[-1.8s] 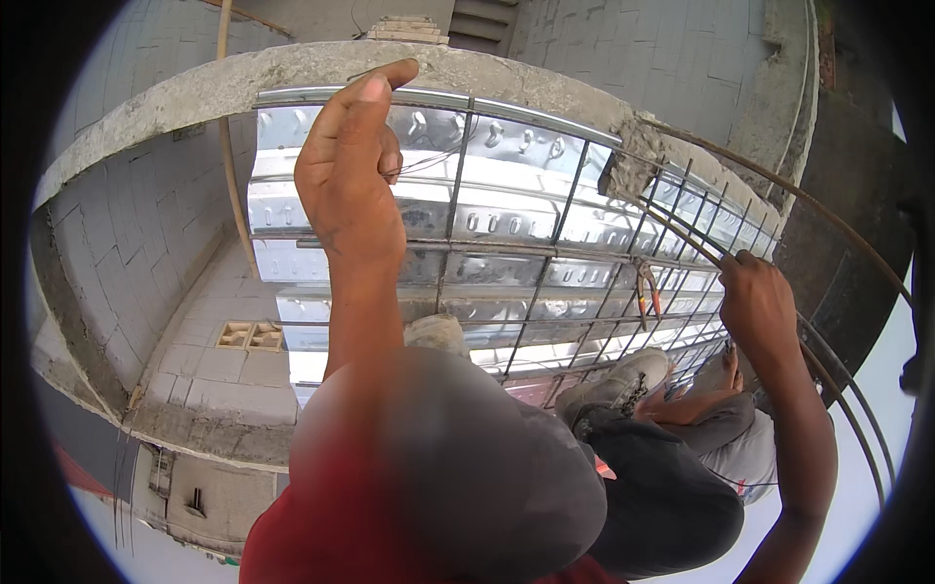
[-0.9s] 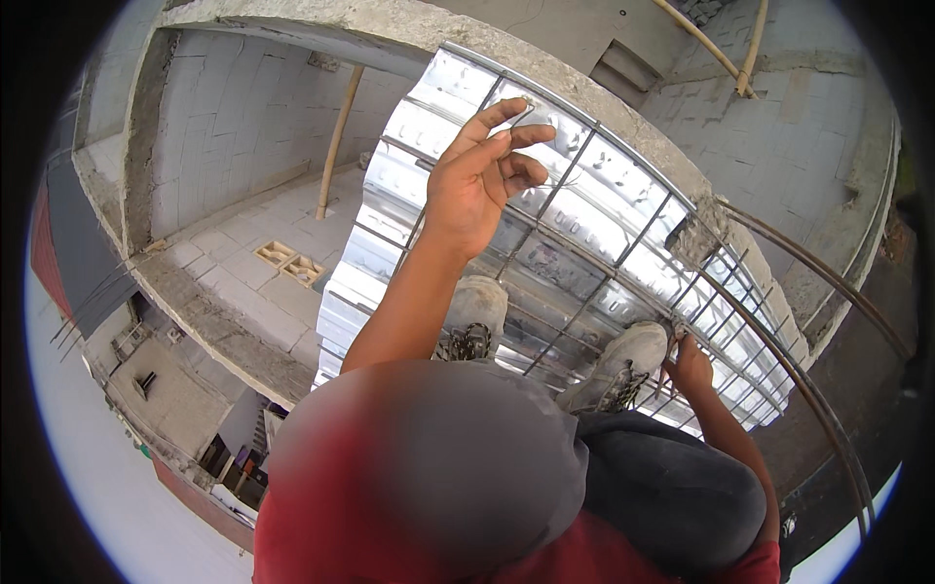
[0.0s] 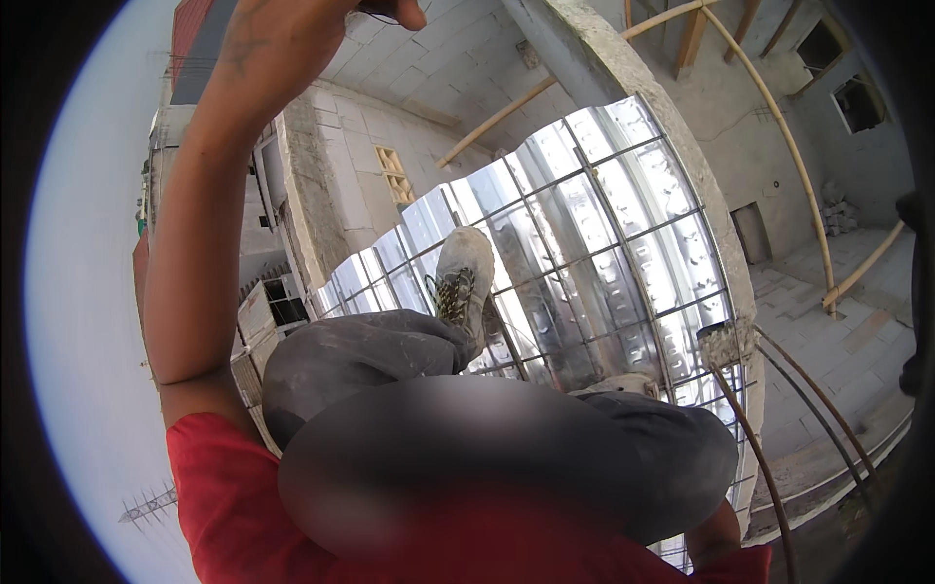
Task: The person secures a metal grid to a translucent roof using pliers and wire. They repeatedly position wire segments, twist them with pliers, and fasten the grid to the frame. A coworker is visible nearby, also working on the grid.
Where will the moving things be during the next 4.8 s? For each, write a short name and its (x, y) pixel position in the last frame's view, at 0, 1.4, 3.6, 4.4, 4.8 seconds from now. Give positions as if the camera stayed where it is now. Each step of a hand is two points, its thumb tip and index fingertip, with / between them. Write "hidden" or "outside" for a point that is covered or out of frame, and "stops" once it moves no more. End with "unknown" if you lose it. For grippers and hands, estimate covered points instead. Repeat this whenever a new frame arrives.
red-handled tie-wire pliers: hidden (657, 376) (730, 235) (760, 258) (737, 92)
left hand: outside (593, 144)/(592, 137) (759, 218)/(763, 222) (785, 219)/(786, 215) (776, 177)/(791, 163)
right hand: (653, 420)/(663, 408) (655, 393)/(653, 378) unknown

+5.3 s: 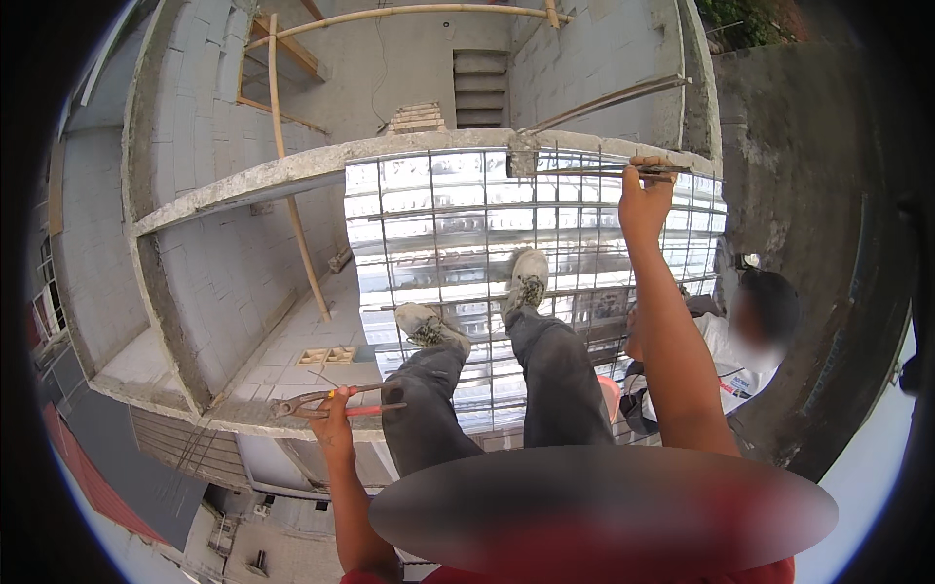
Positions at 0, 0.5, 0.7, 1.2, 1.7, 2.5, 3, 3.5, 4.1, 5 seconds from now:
red-handled tie-wire pliers: (330, 403) (311, 479) (293, 471) (310, 424) (749, 339) (838, 268) (840, 311) hidden hidden outside
left hand: (341, 389)/(350, 393) (340, 462)/(344, 459) (315, 455)/(319, 451) (340, 396)/(332, 390) (698, 335)/(659, 330) (817, 268)/(802, 260) (819, 309)/(801, 290) (788, 422)/(783, 400) (758, 475)/(760, 451) outside/(625, 577)
right hand: (628, 169)/(644, 159) (620, 340)/(625, 324) (602, 444)/(600, 441) (590, 451)/(584, 448) (645, 456)/(639, 450) (499, 445)/(491, 439) (529, 471)/(518, 458) unknown

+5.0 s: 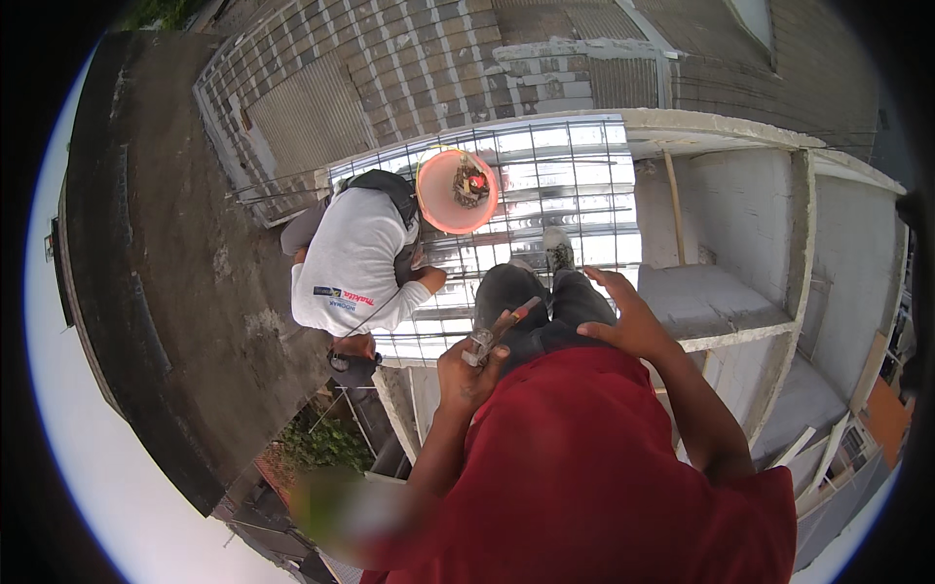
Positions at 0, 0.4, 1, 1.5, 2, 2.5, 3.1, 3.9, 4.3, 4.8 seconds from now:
red-handled tie-wire pliers: (492, 334) (581, 286) (636, 271) (644, 260) (603, 232) (561, 256) (571, 244) stops
piece of thin tie wire: hidden hidden hidden (545, 256) (540, 175) (574, 192) (597, 208) (604, 218) (622, 236) (628, 225)
left hand: (507, 346)/(498, 339) (577, 312)/(577, 301) (531, 304)/(538, 297) (537, 253)/(538, 253) (530, 182)/(532, 183) (568, 192)/(567, 193) (591, 202)/(591, 203) (596, 216)/(596, 220) (620, 237)/(622, 242) (604, 215)/(601, 209)
right hand: (584, 332)/(593, 272) (543, 352)/(575, 287) (620, 304)/(624, 294) (655, 283)/(660, 275) (622, 235)/(615, 227) (571, 260)/(571, 253) (605, 211)/(607, 201) (631, 216)/(639, 214) (628, 228)/(623, 227) (637, 231)/(638, 232)

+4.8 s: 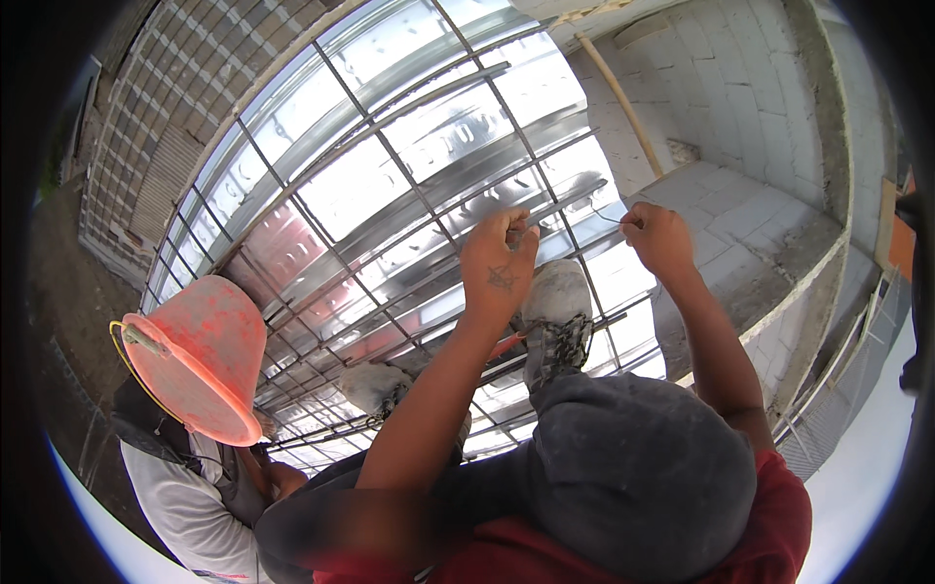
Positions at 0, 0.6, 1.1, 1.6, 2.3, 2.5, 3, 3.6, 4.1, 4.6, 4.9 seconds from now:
red-handled tie-wire pliers: (504, 346) (504, 346) (504, 346) (504, 346) (504, 346) (504, 346) (504, 346) (504, 346) (476, 352) (568, 245) (620, 253)
piece of thin tie wire: (603, 213) (566, 210) (570, 224) (557, 217) (545, 207) (556, 207) (549, 208) (575, 215) (564, 182) stops
left hand: (536, 234)/(521, 214) (556, 227)/(542, 194) (574, 243)/(561, 200) (578, 223)/(561, 202) (564, 221)/(535, 195) (573, 222)/(560, 215) (557, 211)/(547, 212) (583, 192)/(574, 186) (292, 294)/(327, 287) (384, 281)/(426, 302) (637, 260)/(604, 268)
right hand: (630, 223)/(631, 221) (577, 210)/(578, 209) (586, 210)/(579, 217) (559, 206)/(575, 196) (559, 204)/(561, 195) (561, 195)/(563, 187) (576, 207)/(583, 202) (563, 236)/(565, 223) (495, 355)/(490, 337) (627, 297)/(619, 291) (662, 305)/(653, 300)

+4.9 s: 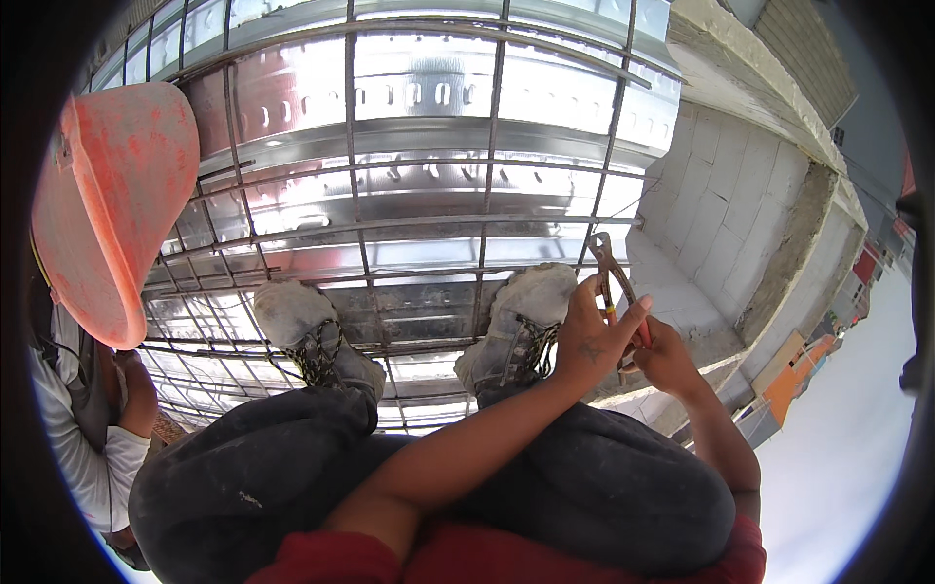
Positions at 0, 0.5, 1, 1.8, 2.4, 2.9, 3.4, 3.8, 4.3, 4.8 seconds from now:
red-handled tie-wire pliers: (617, 286) (635, 282) (634, 275) (638, 262) (640, 270) (629, 300) (634, 279) (644, 272) (628, 297) (635, 286)
piece of thin tie wire: (628, 204) (628, 204) (621, 204) (612, 203) (642, 219) (613, 236) (596, 254) (604, 250) (613, 231) (626, 249)
left hand: (642, 301)/(592, 291) (651, 302)/(641, 282) (655, 292)/(645, 271) (652, 261)/(653, 265) (642, 279)/(639, 276) (644, 268)/(646, 289) (644, 265)/(648, 277) (638, 285)/(596, 264) (644, 269)/(646, 284) (646, 275)/(638, 286)
right hand: (630, 345)/(622, 338) (657, 355)/(648, 327) (660, 350)/(651, 319) (684, 326)/(682, 304) (675, 310)/(671, 299) (637, 351)/(620, 348) (672, 343)/(664, 309) (680, 312)/(673, 295) (648, 359)/(622, 353) (661, 348)/(662, 331)

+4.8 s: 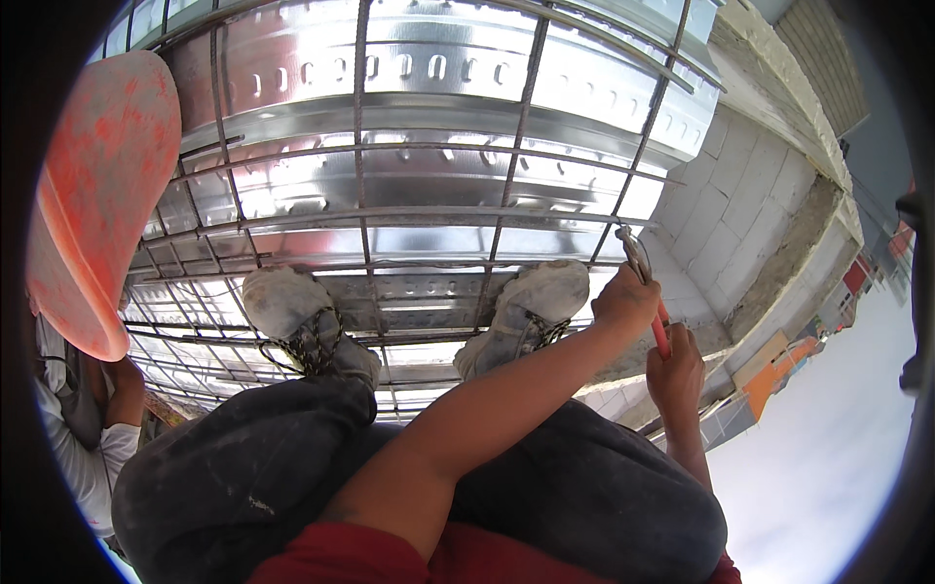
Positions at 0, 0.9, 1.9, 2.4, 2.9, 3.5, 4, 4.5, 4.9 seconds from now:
piece of thin tie wire: (641, 251) (631, 244) (652, 260) hidden hidden hidden (649, 293) (598, 272) (615, 245)
left hand: (656, 277)/(646, 287) (658, 284)/(656, 277) (650, 314)/(653, 307) (690, 284)/(686, 297) (669, 293)/(656, 306) (664, 301)/(659, 319) (668, 311)/(658, 327) (664, 344)/(615, 326) (629, 265)/(612, 272)
right hand: (663, 351)/(665, 334) (660, 355)/(672, 317) (646, 371)/(626, 348) (678, 357)/(687, 336) (633, 340)/(647, 334) (651, 375)/(632, 374) (652, 373)/(632, 379) (635, 378)/(620, 365) (634, 375)/(614, 351)

